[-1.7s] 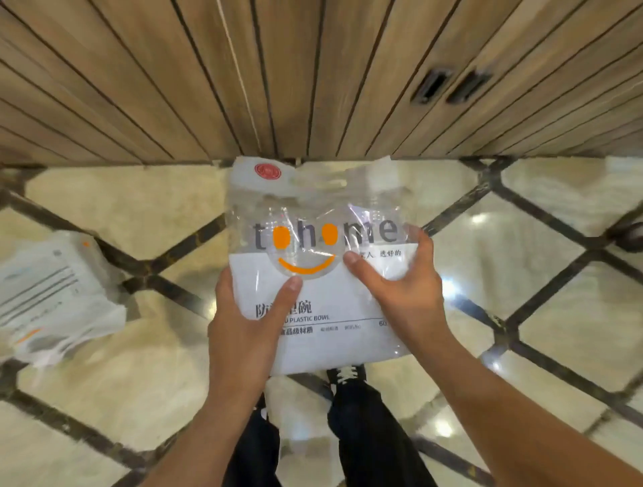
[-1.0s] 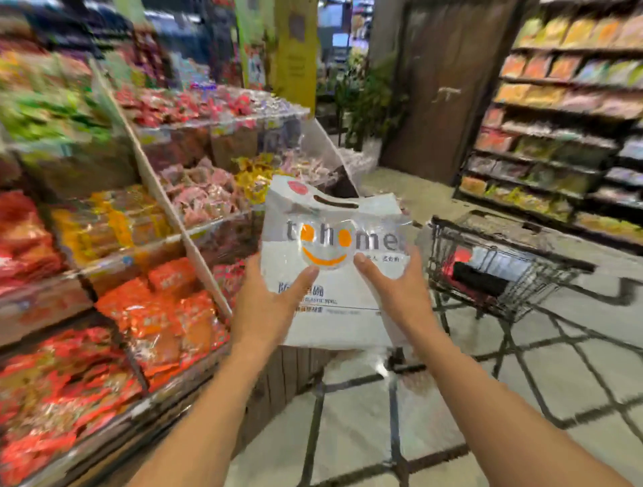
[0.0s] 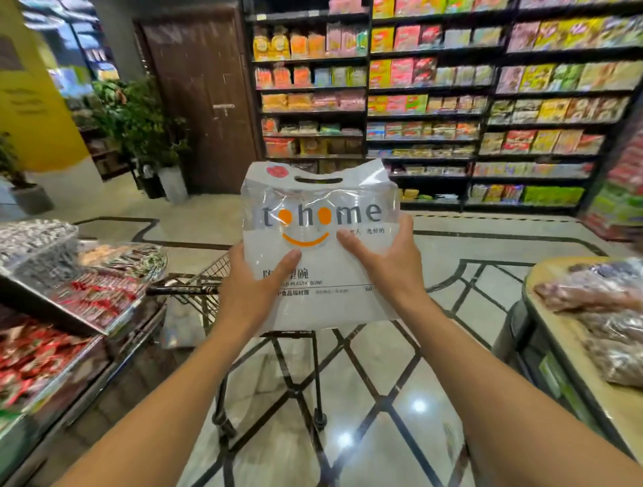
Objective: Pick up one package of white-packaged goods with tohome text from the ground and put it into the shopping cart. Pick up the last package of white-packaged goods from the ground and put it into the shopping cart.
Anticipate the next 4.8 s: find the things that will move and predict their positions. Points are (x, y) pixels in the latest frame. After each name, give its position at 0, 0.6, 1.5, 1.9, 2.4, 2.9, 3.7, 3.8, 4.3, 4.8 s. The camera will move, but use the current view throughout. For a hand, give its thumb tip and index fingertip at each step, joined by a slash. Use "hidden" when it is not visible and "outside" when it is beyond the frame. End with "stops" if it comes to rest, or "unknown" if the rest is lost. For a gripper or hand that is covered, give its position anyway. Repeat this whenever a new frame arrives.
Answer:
white tohome plastic bowl package: (320, 246) (342, 190) (288, 204) (271, 242) (257, 265) (250, 265) hidden hidden hidden hidden
left hand: (299, 252)/(258, 242) (328, 193)/(308, 193) (284, 206)/(266, 215) (268, 243)/(255, 259) (251, 264)/(248, 282) (243, 260)/(229, 277) (268, 285)/(244, 308) (296, 303)/(280, 350) outside unknown
right hand: (338, 231)/(383, 211) (349, 177)/(378, 172) (293, 196)/(299, 191) (271, 229)/(275, 228) (252, 254)/(251, 254) (245, 258)/(240, 256) (249, 240)/(187, 253) (264, 255)/(193, 270) (272, 433)/outside unknown

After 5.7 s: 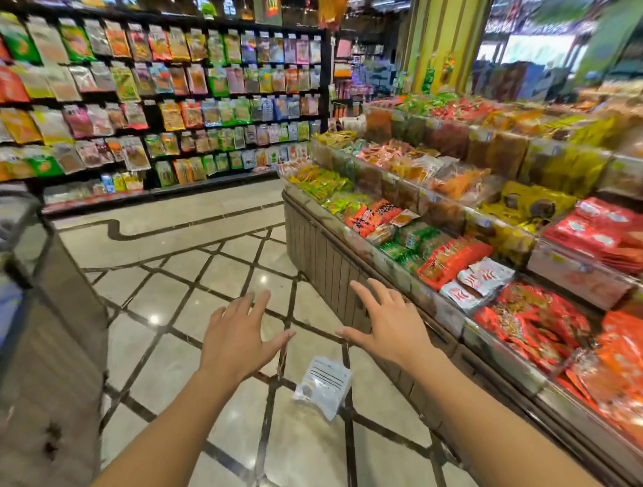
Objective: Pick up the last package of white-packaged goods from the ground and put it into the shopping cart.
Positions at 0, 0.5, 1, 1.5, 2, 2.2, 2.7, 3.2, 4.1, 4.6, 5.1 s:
white plastic package with black printed lines: (323, 386) (323, 386) (323, 386) (324, 384) (322, 397) (321, 397) (321, 396) (327, 383) (387, 279) (507, 277) outside
left hand: (294, 327)/(265, 289) (328, 260)/(311, 247) (320, 332)/(311, 328) (319, 362)/(313, 358) (327, 364)/(313, 363) (326, 367)/(316, 365) (326, 365)/(316, 365) (330, 357)/(319, 356) (392, 235)/(387, 242) (522, 191)/(533, 216) unknown
right hand: (337, 325)/(352, 278) (341, 255)/(352, 248) (333, 336)/(349, 336) (331, 376)/(347, 374) (334, 367)/(351, 373) (335, 369)/(348, 372) (335, 368)/(348, 372) (339, 362)/(355, 369) (410, 239)/(437, 263) (572, 219)/outside unknown

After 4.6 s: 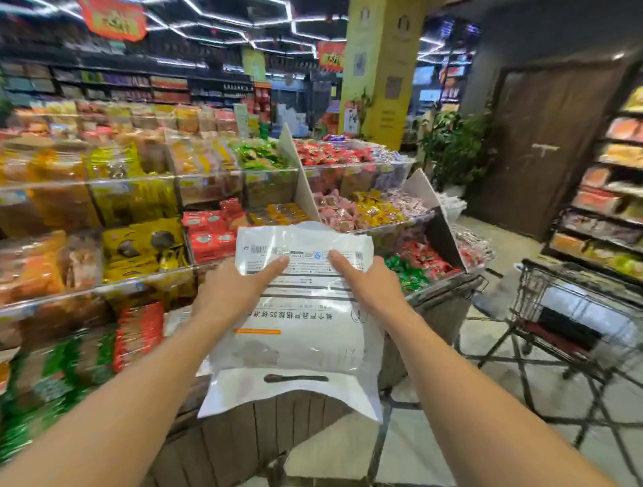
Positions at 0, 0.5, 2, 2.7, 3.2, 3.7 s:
white plastic package with black printed lines: (299, 319) (583, 328) outside outside outside (615, 261)
left hand: (286, 251)/(267, 261) (575, 264)/(545, 272) outside outside outside (605, 244)/(595, 250)
right hand: (328, 249)/(354, 255) (639, 263)/(626, 273) outside outside outside (608, 243)/(597, 250)

